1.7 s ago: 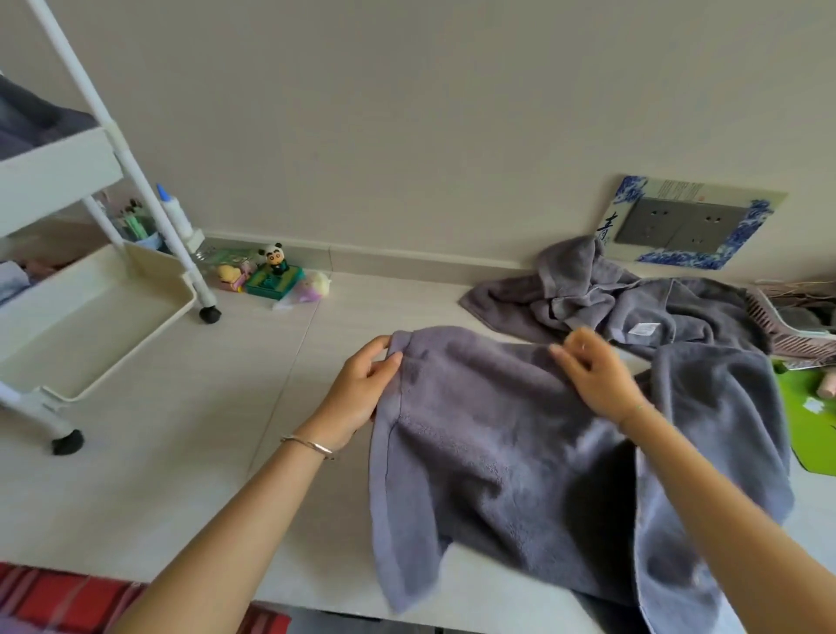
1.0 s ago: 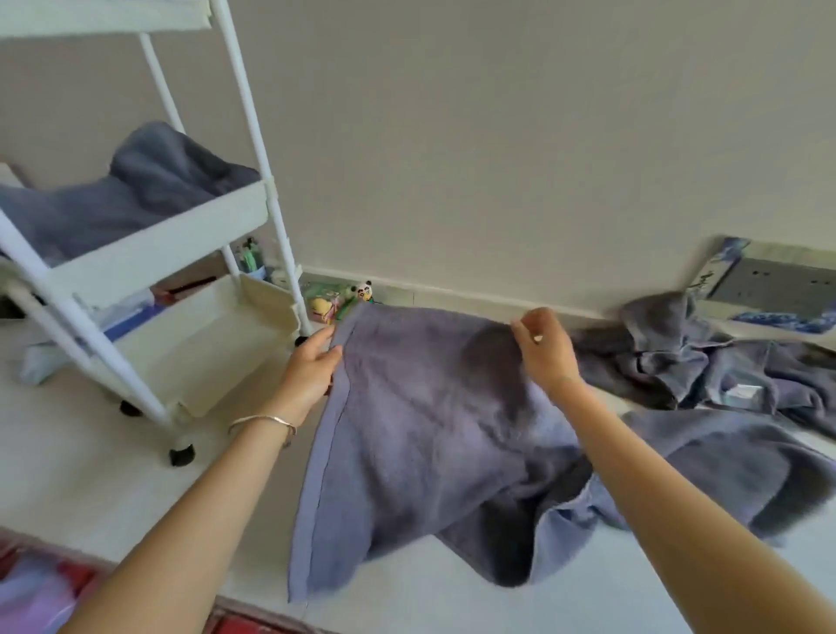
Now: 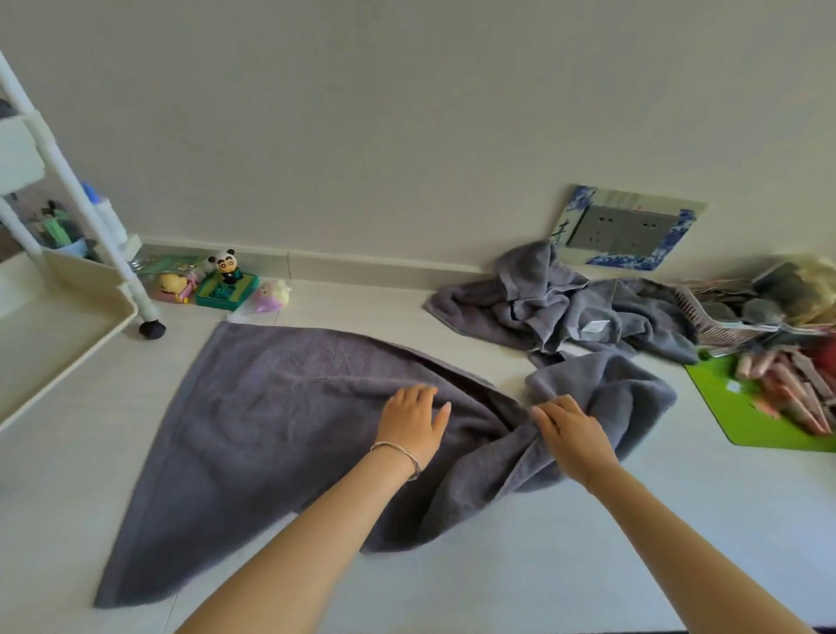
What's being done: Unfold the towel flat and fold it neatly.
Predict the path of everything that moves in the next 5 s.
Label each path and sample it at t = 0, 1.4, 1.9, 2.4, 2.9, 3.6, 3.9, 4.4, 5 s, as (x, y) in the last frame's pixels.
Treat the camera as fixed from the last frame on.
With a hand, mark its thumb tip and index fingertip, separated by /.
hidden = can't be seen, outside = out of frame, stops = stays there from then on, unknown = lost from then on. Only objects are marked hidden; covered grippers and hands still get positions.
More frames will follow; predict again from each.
gray-purple towel: (372, 431) (374, 473) (398, 471) (405, 470) (473, 489) (466, 511) (482, 513) (487, 528) (471, 519)
left hand: (447, 401)/(432, 383) (565, 382)/(560, 396) (608, 400)/(619, 440) (641, 421)/(599, 422) (776, 334)/(765, 314) (641, 405)/(603, 407) (700, 361)/(694, 343) (666, 415)/(652, 414) (636, 407)/(618, 424)
right hand: (535, 410)/(527, 413) (601, 418)/(616, 432) (707, 401)/(703, 432) (685, 479)/(708, 490) outside/(815, 430) (705, 405)/(712, 394) (762, 415)/(758, 444) (759, 429)/(760, 407) (718, 381)/(729, 387)

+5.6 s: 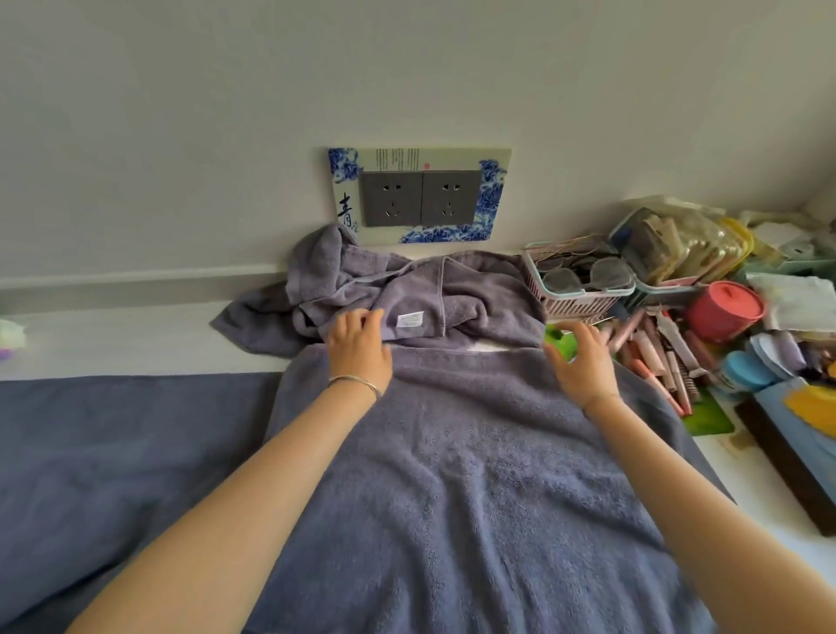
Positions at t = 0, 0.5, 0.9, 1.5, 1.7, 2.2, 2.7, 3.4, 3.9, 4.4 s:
gray-purple towel: (372, 497) (429, 491) (444, 480) (373, 472) stops
left hand: (385, 339)/(378, 308) (520, 365)/(511, 343) (533, 328)/(530, 323) (523, 411)/(505, 390) (462, 420)/(446, 421) (212, 466)/(202, 427) (37, 491)/(34, 453) (23, 546)/(51, 486) (202, 552)/(233, 485) (315, 539)/(301, 503)
right hand: (544, 347)/(555, 331) (632, 401)/(650, 386) (723, 366)/(728, 376) (542, 418)/(545, 390) (541, 440)/(548, 404) (344, 488)/(365, 436) (130, 520)/(180, 451) (83, 568)/(137, 498) (274, 536)/(309, 479) (490, 559)/(506, 516)

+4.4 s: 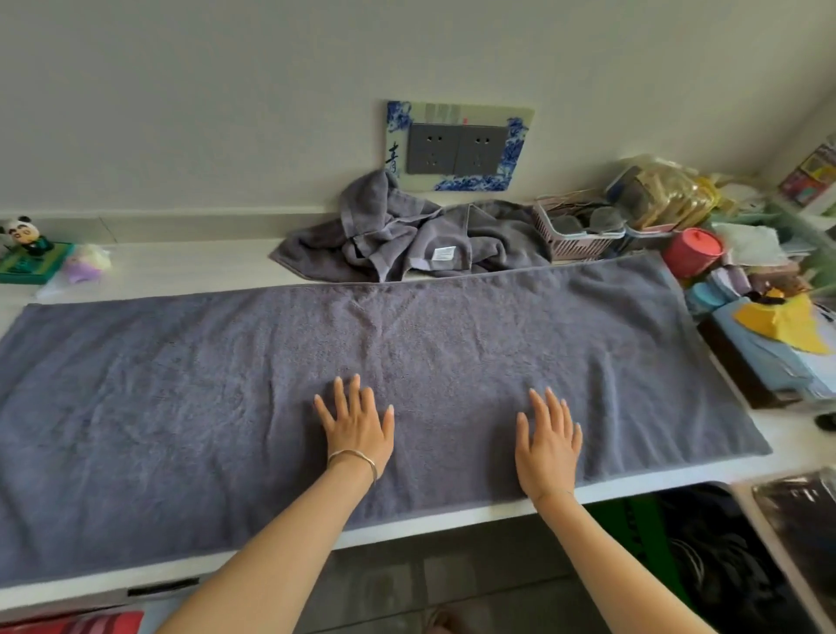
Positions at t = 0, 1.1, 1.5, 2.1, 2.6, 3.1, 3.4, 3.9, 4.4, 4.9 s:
gray-purple towel: (366, 399) (386, 395) (386, 386) (284, 405) (309, 412) (308, 414) (300, 412) (167, 458) (192, 425) (191, 419)
left hand: (389, 405)/(370, 385) (546, 398)/(540, 363) (516, 371)/(488, 334) (351, 397)/(339, 372) (405, 411)/(379, 390) (425, 434)/(407, 431) (434, 373)/(447, 380) (217, 286)/(248, 308) outside outside
right hand: (520, 415)/(530, 391) (700, 377)/(726, 378) (651, 296)/(643, 277) (475, 366)/(476, 342) (522, 378)/(530, 353) (433, 364)/(431, 374) (454, 274)/(449, 290) (252, 118)/(255, 146) (24, 307)/(43, 320) (82, 358)/(107, 345)

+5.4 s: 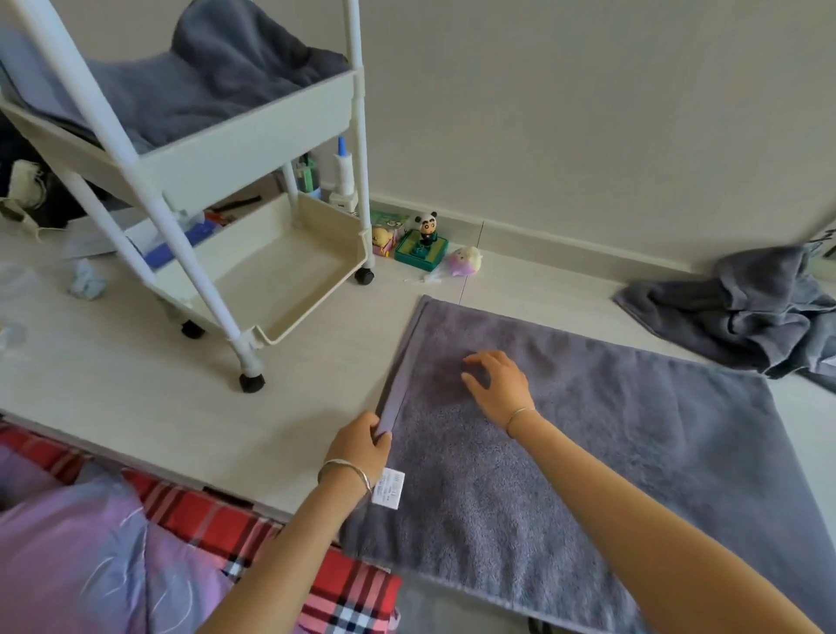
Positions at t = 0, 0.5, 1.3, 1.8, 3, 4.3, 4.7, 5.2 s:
gray-purple towel: (588, 464) (593, 454) (569, 453) (562, 448) (547, 432) (559, 439) stops
left hand: (385, 427)/(378, 435) (400, 433)/(395, 427) (384, 453)/(374, 451) (386, 454)/(379, 456) (425, 302)/(422, 308) (541, 355)/(531, 323) (536, 350)/(517, 318) (608, 443)/(594, 406)
right hand: (465, 372)/(465, 361) (473, 374)/(476, 363) (408, 384)/(420, 392) (403, 359)/(417, 375) (474, 343)/(465, 326) (645, 390)/(652, 362) (682, 401)/(693, 378) (716, 484)/(725, 448)

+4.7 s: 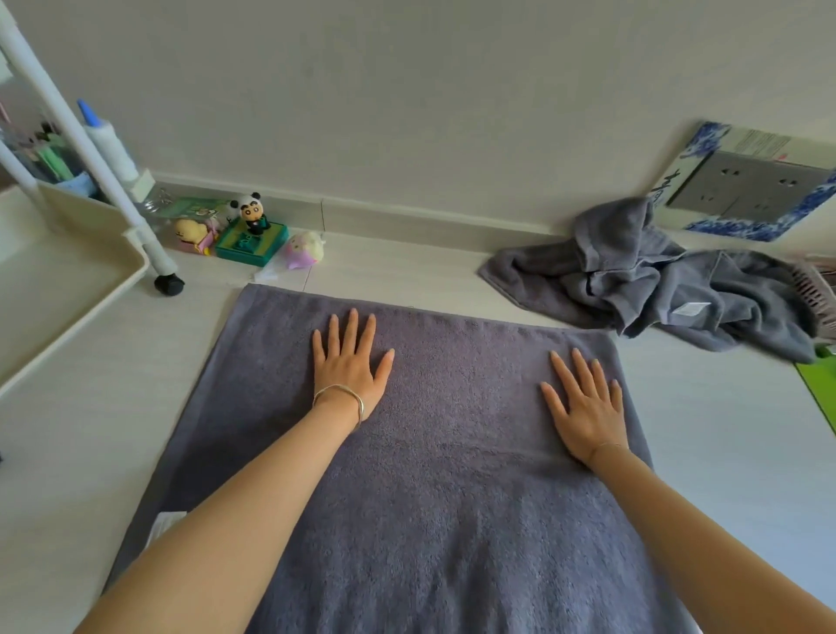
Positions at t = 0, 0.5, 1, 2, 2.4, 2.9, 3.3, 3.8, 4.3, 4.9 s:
gray-purple towel: (411, 451) (411, 451) (411, 451) (355, 491) (323, 460) (323, 460) (434, 468) (387, 457) (383, 451) (381, 463)
left hand: (387, 348)/(367, 312) (464, 447)/(454, 402) (520, 538)/(499, 480) (313, 489)/(315, 444) (252, 495)/(281, 446) (381, 456)/(379, 467) (424, 424)/(416, 394) (290, 393)/(294, 376) (301, 469)/(285, 444) (293, 461)/(282, 409)
right hand: (543, 381)/(556, 351) (573, 472)/(585, 425) (571, 549)/(575, 491) (524, 445)/(500, 412) (371, 486)/(386, 436) (469, 501)/(476, 454) (390, 509)/(414, 513) (260, 496)/(275, 507) (387, 452)/(382, 441) (384, 475)/(395, 428)

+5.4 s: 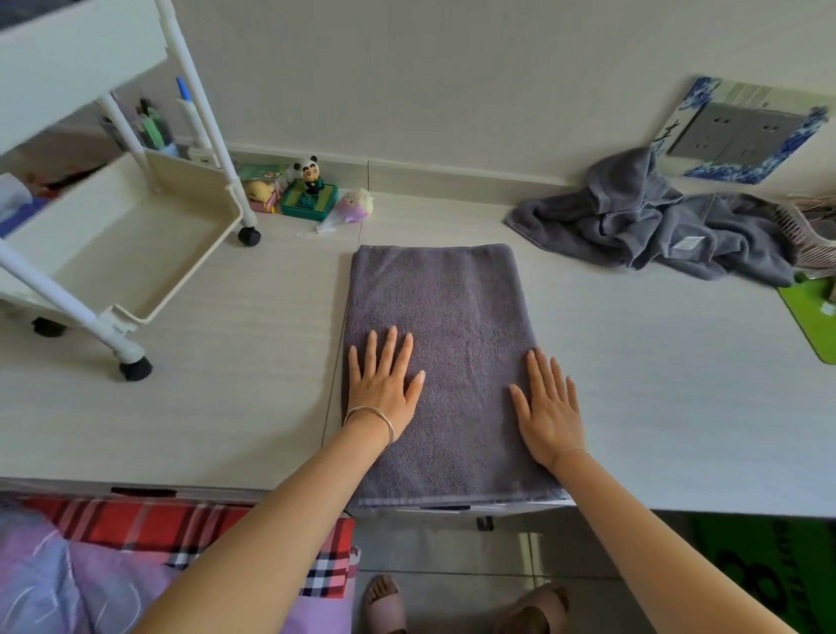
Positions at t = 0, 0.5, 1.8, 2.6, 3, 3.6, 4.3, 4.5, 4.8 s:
gray-purple towel: (444, 363) (444, 363) (484, 375) (468, 371) (467, 358) stops
left hand: (425, 372)/(409, 333) (446, 442)/(440, 399) (407, 374)/(409, 364) (389, 358)/(383, 357) (382, 344)/(377, 350) (453, 352)/(443, 315) (377, 333)/(340, 316) (386, 360)/(346, 366) (404, 349)/(373, 364)
right hand: (514, 385)/(530, 351) (501, 460)/(501, 411) (582, 375)/(563, 363) (547, 366)/(558, 386) (549, 337)/(554, 354) (472, 353)/(470, 321) (541, 340)/(564, 327) (544, 352)/(551, 370) (541, 344)/(539, 354)

